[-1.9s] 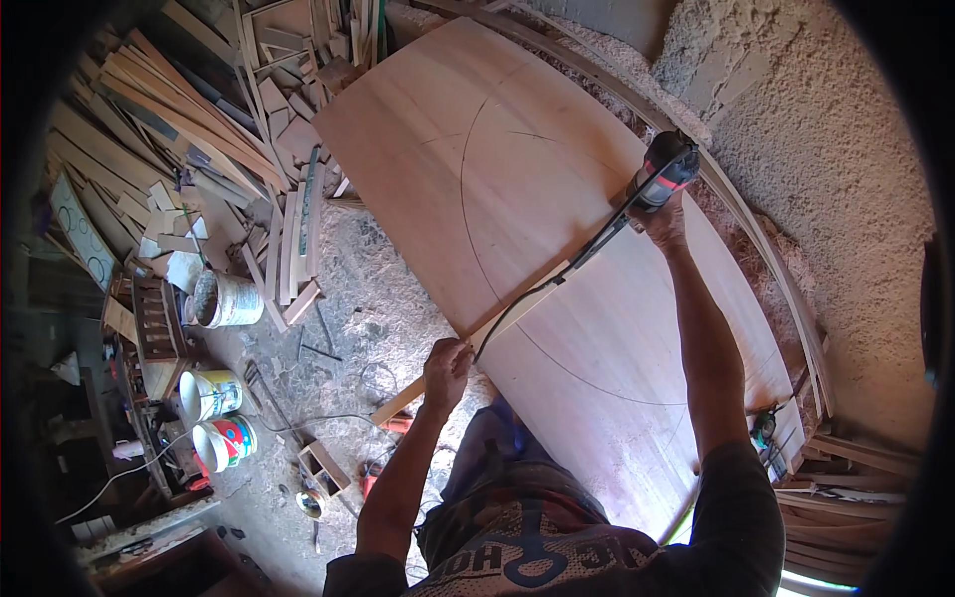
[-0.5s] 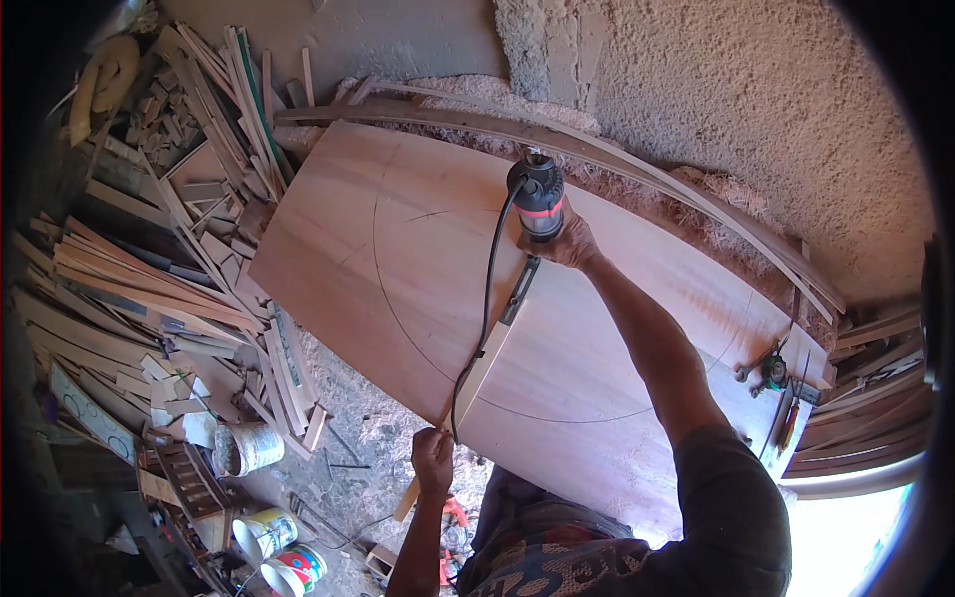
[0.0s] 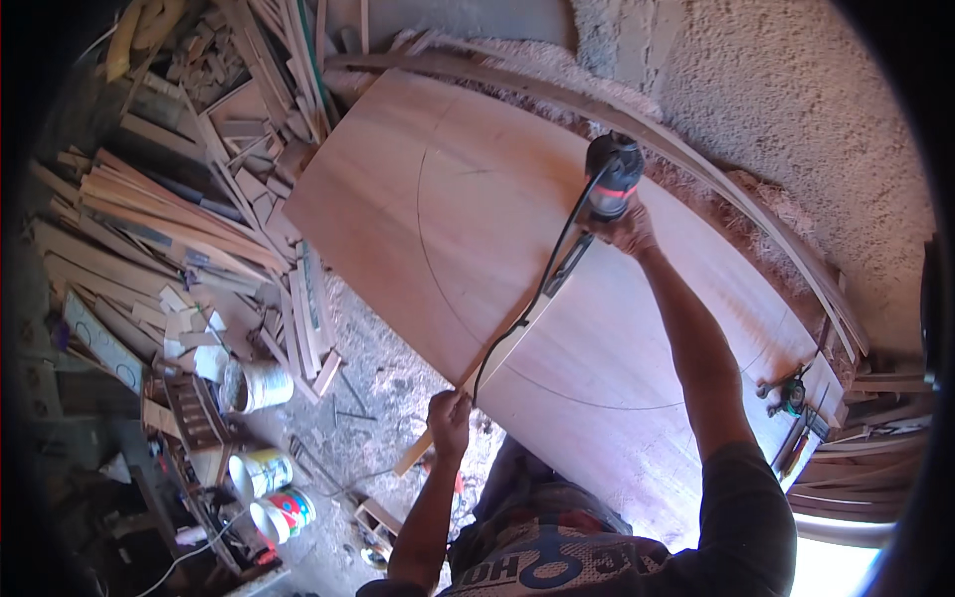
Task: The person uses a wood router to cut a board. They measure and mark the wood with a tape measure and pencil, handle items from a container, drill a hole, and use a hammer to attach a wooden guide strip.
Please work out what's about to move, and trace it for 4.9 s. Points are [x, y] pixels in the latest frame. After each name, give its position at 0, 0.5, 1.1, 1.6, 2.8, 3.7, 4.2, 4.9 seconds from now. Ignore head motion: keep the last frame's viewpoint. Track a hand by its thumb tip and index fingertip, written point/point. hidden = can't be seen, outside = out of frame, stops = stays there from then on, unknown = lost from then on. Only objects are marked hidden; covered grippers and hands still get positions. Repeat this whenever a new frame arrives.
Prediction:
black and red wood router: [612, 179] [641, 202] [654, 210] [651, 208] [716, 363] [656, 223] [643, 213] [657, 213]
long wooden guide strip: [480, 373] [493, 367] [492, 373] [499, 366] [508, 391] [501, 368] [496, 372] [489, 378]
left hand: [466, 401]/[463, 395] [466, 400]/[464, 393] [468, 402]/[464, 396] [466, 402]/[464, 397] [461, 404]/[458, 391] [460, 405]/[457, 392] [571, 381]/[567, 360] [569, 317]/[569, 294]
right hand: [580, 227]/[599, 181] [604, 243]/[629, 202] [613, 250]/[629, 215] [611, 251]/[632, 214] [665, 361]/[693, 335] [626, 259]/[636, 228] [606, 259]/[631, 211] [636, 239]/[636, 213]

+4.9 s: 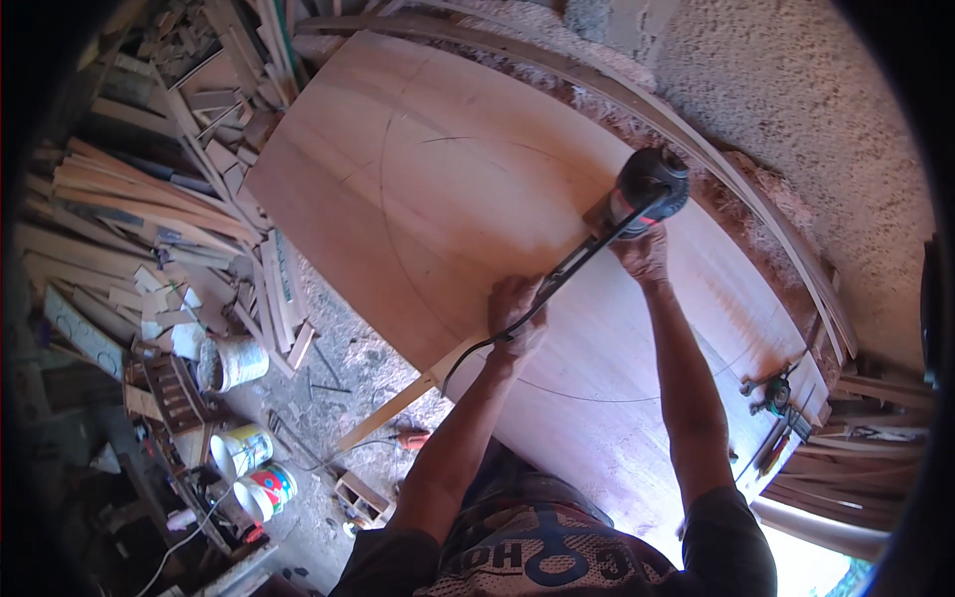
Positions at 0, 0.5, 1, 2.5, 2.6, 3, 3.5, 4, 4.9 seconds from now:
black and red wood router: [646, 193] [634, 203] [652, 228] [688, 394] [688, 392] [693, 328] [683, 389] [671, 420] [659, 448]
long wooden guide strip: [455, 363] [458, 362] [459, 361] [472, 383] [470, 383] [471, 373] [462, 382] [482, 394] [472, 393]
left hand: [543, 298]/[544, 275] [539, 301]/[541, 286] [549, 311]/[548, 299] [569, 388]/[577, 372] [568, 387]/[577, 370] [559, 354]/[577, 338] [567, 388]/[575, 373] [566, 452]/[582, 431] [557, 420]/[565, 405]
right hand: [621, 219]/[622, 190] [618, 222]/[624, 199] [617, 256]/[642, 221] [648, 382]/[674, 363] [646, 380]/[673, 360] [659, 332]/[671, 312] [637, 384]/[663, 367] [640, 414]/[657, 394] [619, 438]/[642, 415]

